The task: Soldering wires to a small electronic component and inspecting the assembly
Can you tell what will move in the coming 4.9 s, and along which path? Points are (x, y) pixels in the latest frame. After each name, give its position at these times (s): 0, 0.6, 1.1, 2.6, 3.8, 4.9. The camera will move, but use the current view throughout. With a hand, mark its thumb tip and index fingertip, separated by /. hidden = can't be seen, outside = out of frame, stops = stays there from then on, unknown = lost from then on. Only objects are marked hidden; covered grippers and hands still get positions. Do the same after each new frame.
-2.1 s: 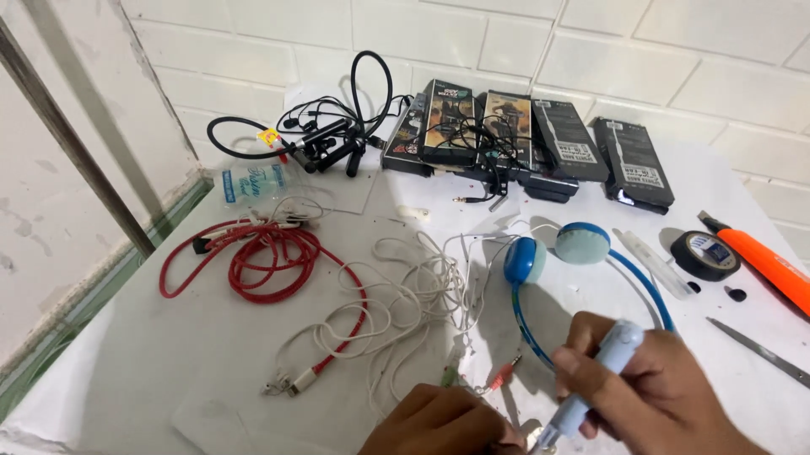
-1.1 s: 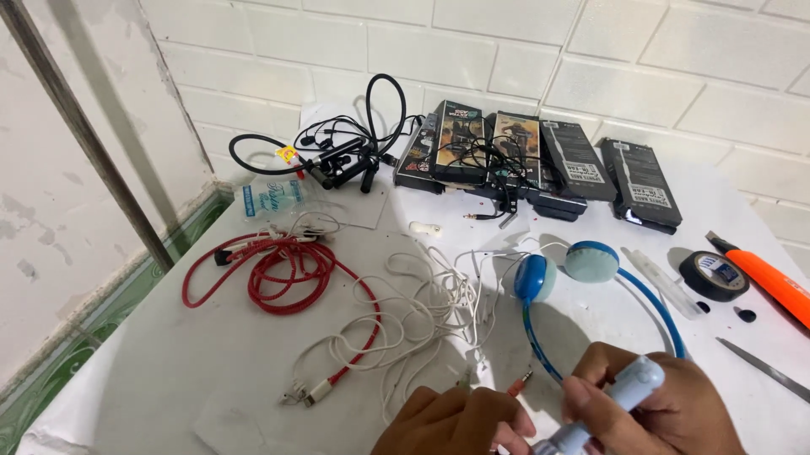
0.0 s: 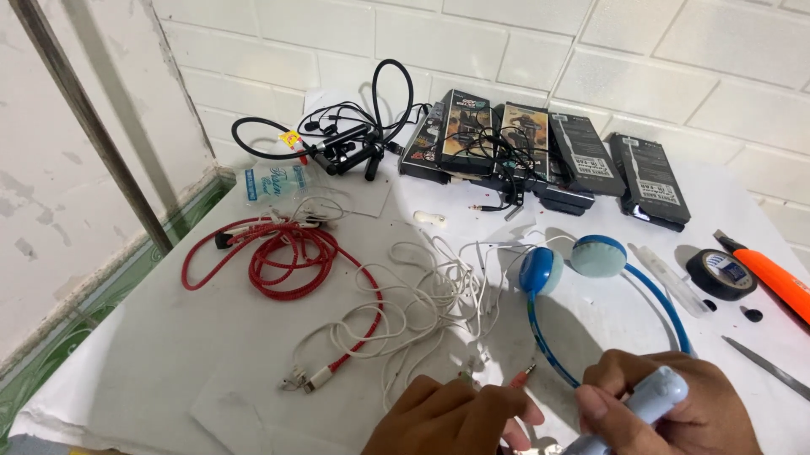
light blue craft knife: (629, 412) (623, 412) (590, 428) (601, 370) (588, 337) (592, 335)
small white plastic casing half: (430, 217) (430, 217) (430, 217) (438, 219) (495, 306) (506, 310)
left hand: outside/(525, 415) (547, 447)/(529, 399) (482, 438)/(460, 417) (406, 230)/(436, 215) (518, 324)/(528, 289) (503, 324)/(524, 271)
right hand: (568, 392)/(597, 432) (594, 378)/(589, 406) (551, 416)/(552, 423) (587, 345)/(574, 369) (565, 348)/(571, 308) (572, 335)/(567, 301)

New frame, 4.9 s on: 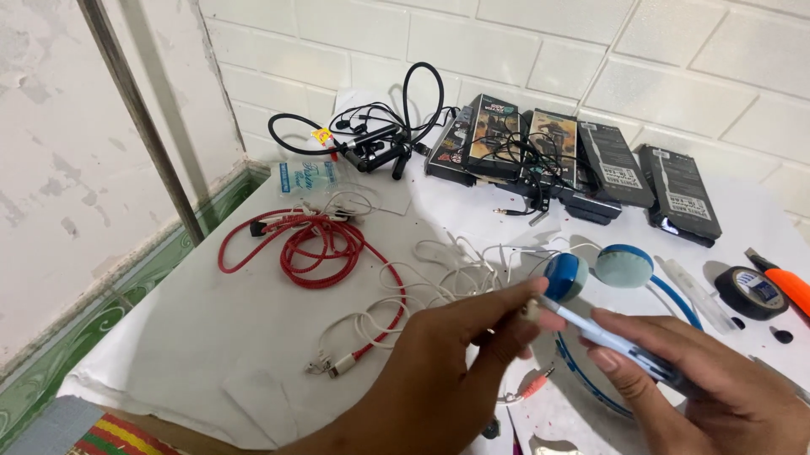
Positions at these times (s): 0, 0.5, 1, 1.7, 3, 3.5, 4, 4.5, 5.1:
light blue craft knife: (614, 344) (611, 346) (592, 372) (572, 364) (589, 371) (576, 360) (574, 380) (582, 372) (585, 369)
small white plastic casing half: (530, 312) (529, 309) (525, 309) (529, 301) (531, 307) (529, 307) (517, 297) (529, 306) (529, 301)
left hand: (526, 325)/(549, 276) (531, 318)/(554, 288) (531, 323)/(548, 292) (536, 314)/(542, 300) (533, 329)/(543, 293) (528, 334)/(541, 292) (522, 321)/(534, 285) (518, 309)/(543, 271) (526, 338)/(539, 272)
right hand: (594, 342)/(590, 309) (592, 344)/(588, 312) (585, 387)/(569, 339) (573, 379)/(551, 347) (589, 384)/(567, 336) (581, 376)/(561, 337) (578, 394)/(553, 354) (580, 385)/(558, 343) (590, 375)/(562, 340)

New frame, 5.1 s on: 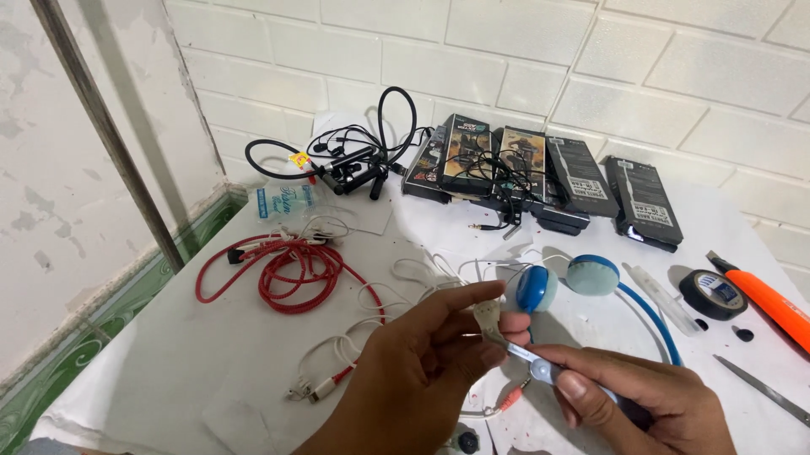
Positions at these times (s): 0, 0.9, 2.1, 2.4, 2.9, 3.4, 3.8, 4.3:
light blue craft knife: (557, 377) (565, 378) (577, 384) (579, 383) (566, 386) (594, 381) (583, 372) (578, 386)
small white plastic casing half: (489, 317) (488, 317) (498, 345) (500, 346) (497, 336) (497, 340) (496, 348) (502, 347)
left hand: (495, 351)/(506, 285) (496, 353)/(504, 288) (504, 369)/(508, 305) (504, 371)/(510, 308) (495, 359)/(506, 300) (503, 369)/(512, 309) (501, 375)/(516, 313) (497, 376)/(525, 315)
right hand: (561, 382)/(534, 349) (571, 376)/(541, 349) (540, 391)/(535, 354) (538, 390)/(534, 358) (555, 391)/(543, 372) (576, 392)/(576, 369) (588, 367)/(569, 365) (554, 398)/(546, 368)

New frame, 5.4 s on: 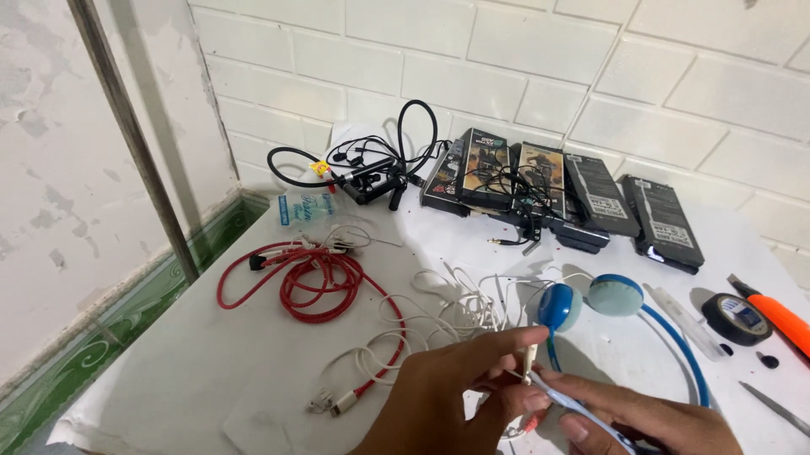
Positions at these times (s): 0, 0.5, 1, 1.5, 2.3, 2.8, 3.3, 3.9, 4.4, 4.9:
light blue craft knife: (585, 413) (586, 414) (585, 416) (575, 415) (574, 416) (583, 413) (583, 417) (595, 409) (662, 336) (736, 430)
left hand: (526, 393)/(545, 335) (529, 393)/(544, 339) (528, 391)/(545, 318) (534, 396)/(559, 337) (526, 394)/(549, 323) (528, 392)/(547, 328) (526, 397)/(543, 345) (523, 386)/(547, 321) unknown
right hand: (568, 427)/(548, 373) (567, 425)/(546, 372) (562, 427)/(540, 372) (562, 433)/(539, 380) (557, 431)/(541, 377) (562, 425)/(543, 379) (561, 428)/(545, 383) (573, 422)/(542, 380) (644, 340)/(643, 335) (698, 380)/(668, 347)

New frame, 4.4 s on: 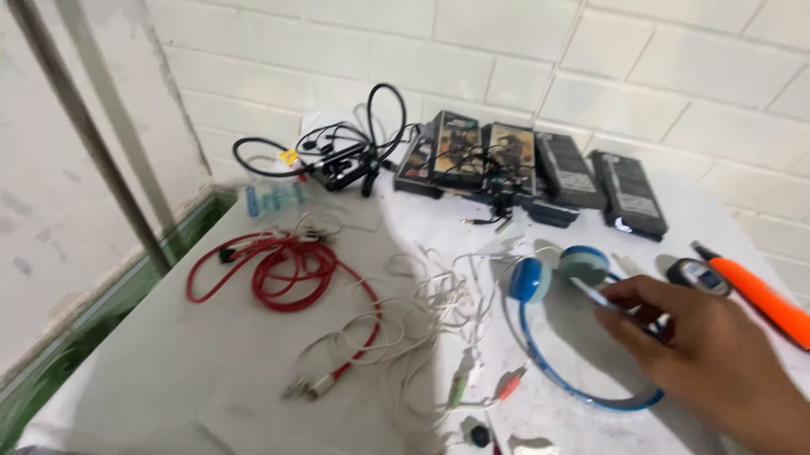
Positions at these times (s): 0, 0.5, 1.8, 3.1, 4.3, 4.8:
light blue craft knife: (620, 311) (690, 395) (689, 429) stops
small white plastic casing half: hidden hidden (495, 425) (495, 436) (499, 440) (520, 426)
right hand: (604, 317)/(603, 311) (656, 350)/(629, 321) (511, 435)/(492, 413) outside/(489, 421) outside/(496, 438) (518, 442)/(510, 420)

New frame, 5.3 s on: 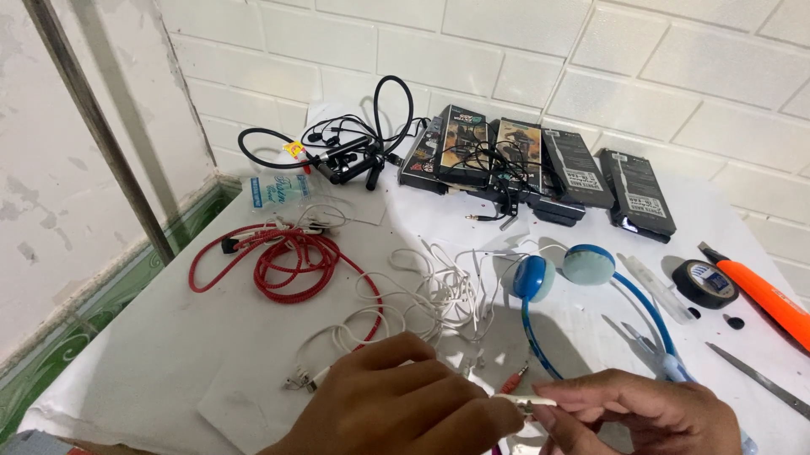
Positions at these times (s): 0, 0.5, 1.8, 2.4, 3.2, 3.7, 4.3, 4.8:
small white plastic casing half: (528, 402) (531, 393) (528, 369) hidden hidden hidden hidden hidden
small white plastic casing half: (528, 447) (528, 447) (556, 432) (524, 361) (484, 398) (484, 369) (473, 399) (474, 407)
small circuit board with black dial: (521, 411) (519, 394) hidden hidden hidden hidden hidden hidden
tangled white cable: (437, 298) (437, 298) (437, 298) (437, 298) (431, 306) (435, 309) (418, 303) (428, 307)
left hand: (519, 427)/(512, 424) (518, 416)/(504, 415) (482, 430)/(480, 422) (321, 345)/(344, 335) (302, 384)/(287, 382) (271, 379)/(278, 353) (300, 407)/(326, 383) (291, 406)/(322, 375)
right hand: (534, 411)/(532, 389) (542, 400)/(534, 382) (560, 447)/(539, 442) (536, 376)/(526, 363) (478, 412)/(463, 376) (469, 407)/(441, 357) (530, 407)/(509, 388) (486, 407)/(487, 384)

